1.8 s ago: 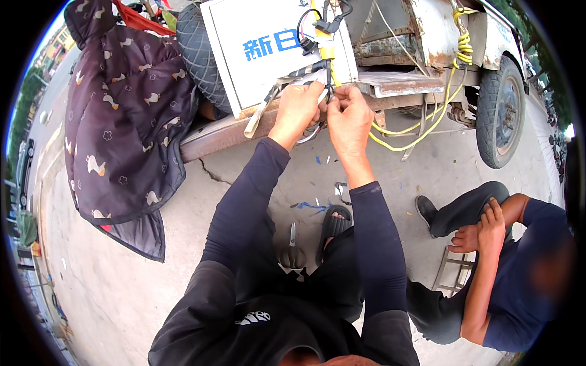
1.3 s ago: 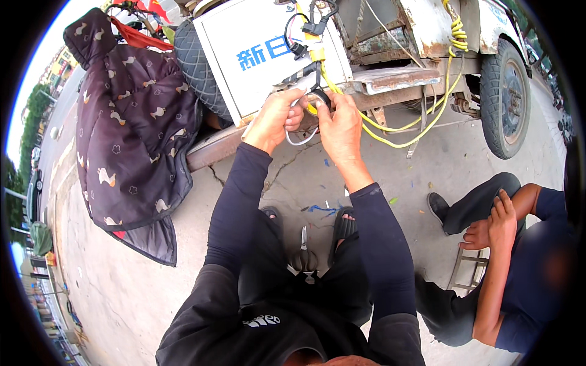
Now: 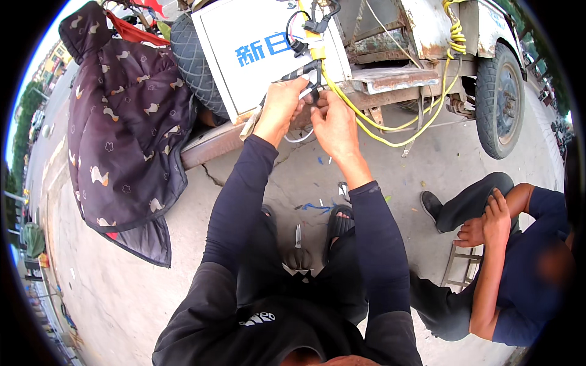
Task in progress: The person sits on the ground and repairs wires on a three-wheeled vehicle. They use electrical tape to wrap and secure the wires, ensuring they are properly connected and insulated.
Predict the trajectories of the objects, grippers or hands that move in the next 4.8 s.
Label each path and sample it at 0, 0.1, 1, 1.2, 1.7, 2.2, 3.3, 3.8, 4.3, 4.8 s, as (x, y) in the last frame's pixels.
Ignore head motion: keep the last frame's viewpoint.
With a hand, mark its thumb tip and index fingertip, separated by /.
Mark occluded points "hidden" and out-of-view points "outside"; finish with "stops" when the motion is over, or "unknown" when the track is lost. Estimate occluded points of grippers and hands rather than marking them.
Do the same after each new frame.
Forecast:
black electrical tape roll with yellow core: (315, 97) (317, 94) (298, 106) (253, 121) (278, 83) (323, 63) (252, 81) (274, 90) (302, 103) (302, 95)
white cable with black-taped splice: (302, 95) (302, 94) (269, 150) (235, 168) (247, 125) (284, 98) hidden hidden (276, 150) (267, 133)
left hand: (306, 78)/(308, 96) (308, 77)/(308, 91) (285, 94)/(291, 100) (251, 104)/(257, 114) (265, 75)/(265, 81) (303, 64)/(302, 67) (272, 98)/(271, 98) (274, 62)/(269, 85) (289, 72)/(284, 95) (293, 78)/(293, 88)
right hand: (316, 108)/(321, 98) (317, 104)/(325, 95) (282, 106)/(302, 108) (236, 123)/(267, 114) (253, 65)/(272, 87) (324, 43)/(312, 63) (253, 64)/(272, 84) (279, 91)/(284, 84) (280, 100)/(298, 94) (303, 90)/(308, 95)

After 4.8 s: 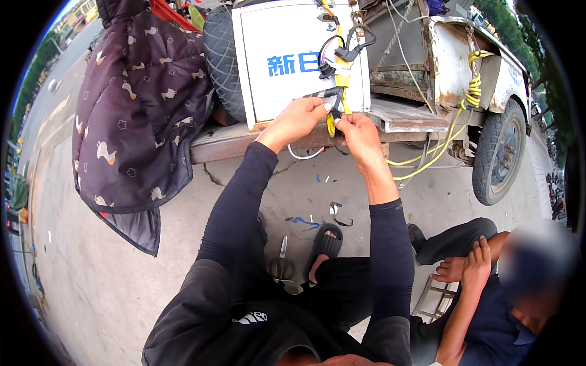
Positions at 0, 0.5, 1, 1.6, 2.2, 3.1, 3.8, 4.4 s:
black electrical tape roll with yellow core: (333, 124) (340, 121) (351, 122) (326, 107) (328, 112) (331, 118) (347, 120) hidden
white cable with black-taped splice: (293, 151) (279, 158) (270, 182) (250, 210) (274, 166) (300, 145) (314, 145) (287, 157)
left hand: (330, 106)/(325, 114) (308, 106)/(310, 118) (291, 125)/(292, 124) (255, 160)/(261, 161) (294, 102)/(295, 130) (333, 101)/(325, 116) (338, 117)/(342, 121) (314, 121)/(317, 124)
right hand: (336, 120)/(337, 124) (310, 104)/(310, 118) (302, 114)/(298, 128) (212, 135)/(260, 150) (322, 104)/(308, 109) (337, 123)/(350, 117) (336, 124)/(350, 126) (307, 127)/(318, 133)

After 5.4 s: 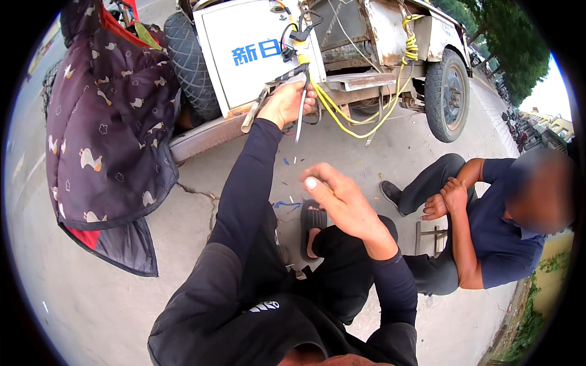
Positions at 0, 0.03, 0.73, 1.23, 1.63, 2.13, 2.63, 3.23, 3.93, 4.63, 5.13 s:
white cable with black-taped splice: (301, 110) (303, 112) (308, 146) (315, 137) (342, 145) (295, 141) (278, 126) stops
thin wires with black connector: hidden hidden hidden hidden hidden hidden (298, 129) (311, 124) (317, 131) (309, 127) (303, 125)
left hand: (305, 81)/(312, 89) (307, 82)/(313, 90) (336, 109)/(324, 117) (331, 98)/(328, 107) (352, 166)/(351, 160) (316, 166)/(314, 153) (284, 142)/(279, 133) (309, 152)/(311, 147) (311, 128)/(309, 123) (317, 129)/(316, 128) (294, 131)/(296, 123)
right hand: (309, 188)/(307, 187) (321, 188)/(318, 190) (302, 239)/(305, 242) (308, 221)/(316, 221) (309, 222)/(314, 220) (331, 159)/(342, 152) (310, 125)/(309, 124) (314, 126)/(312, 126) (318, 134)/(320, 134) (323, 117)/(322, 116) (314, 116)/(314, 113)

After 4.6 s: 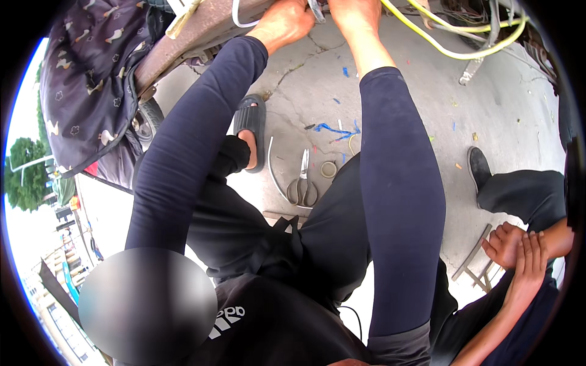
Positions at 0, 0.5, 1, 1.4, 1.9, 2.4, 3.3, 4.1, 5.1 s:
thin wires with black connector: (295, 8) (288, 5) (271, 9) (278, 11) (277, 11) (278, 12) outside outside (313, 15)
left hand: (313, 9)/(319, 10) (260, 17)/(268, 2) (259, 22)/(271, 5) (261, 22)/(267, 13) (250, 38)/(247, 32) (270, 14)/(275, 6) (272, 7)/(271, 3) (263, 11)/(265, 3) (312, 24)/(321, 19)
right hand: outside outside (272, 23)/(285, 10) (291, 4)/(299, 3) (296, 5)/(305, 4) (288, 6)/(291, 7) outside/(278, 2) outside (294, 13)/(299, 14)

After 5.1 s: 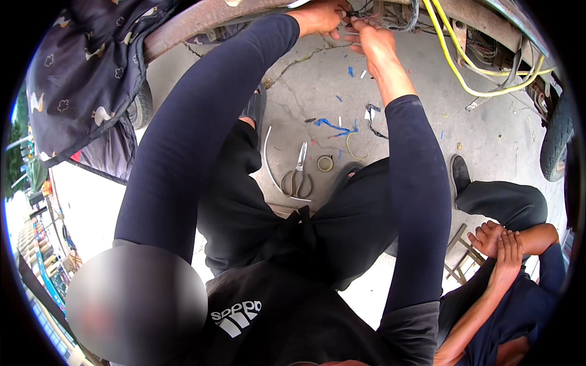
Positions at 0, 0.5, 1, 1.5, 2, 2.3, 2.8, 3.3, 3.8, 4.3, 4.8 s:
thin wires with black connector: (351, 17) (329, 9) (331, 10) (328, 11) (332, 15) (332, 14) (347, 9) (373, 28) (371, 30) (366, 28) (360, 17)
left hand: (341, 24)/(346, 19) (321, 10)/(320, 6) (325, 15)/(326, 5) (299, 13)/outside (325, 23)/(322, 19) (331, 22)/(324, 19) (335, 20)/(335, 15) (392, 36)/(353, 28) (378, 9)/(368, 25) (369, 24)/(361, 24) (341, 13)/(345, 1)
right hand: (352, 17)/(349, 17) (343, 16)/(343, 12) (333, 11)/(336, 9) (342, 13)/(343, 12) (343, 15)/(343, 14) (352, 18)/(353, 15) (367, 24)/(369, 14) (378, 21)/(367, 13) (390, 27)/(383, 19) (380, 19)/(376, 13) (374, 8)/(377, 13)

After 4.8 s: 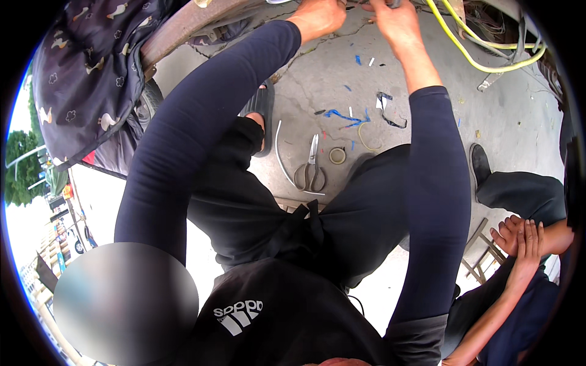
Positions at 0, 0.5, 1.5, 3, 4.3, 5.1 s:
thin wires with black connector: (357, 4) (336, 1) (327, 1) hidden hidden hidden
left hand: (336, 1)/outside (326, 2)/outside outside unknown
right hand: outside outside (336, 2)/(336, 7) (285, 64)/(299, 50) (361, 133)/(378, 125) (297, 14)/(323, 14)

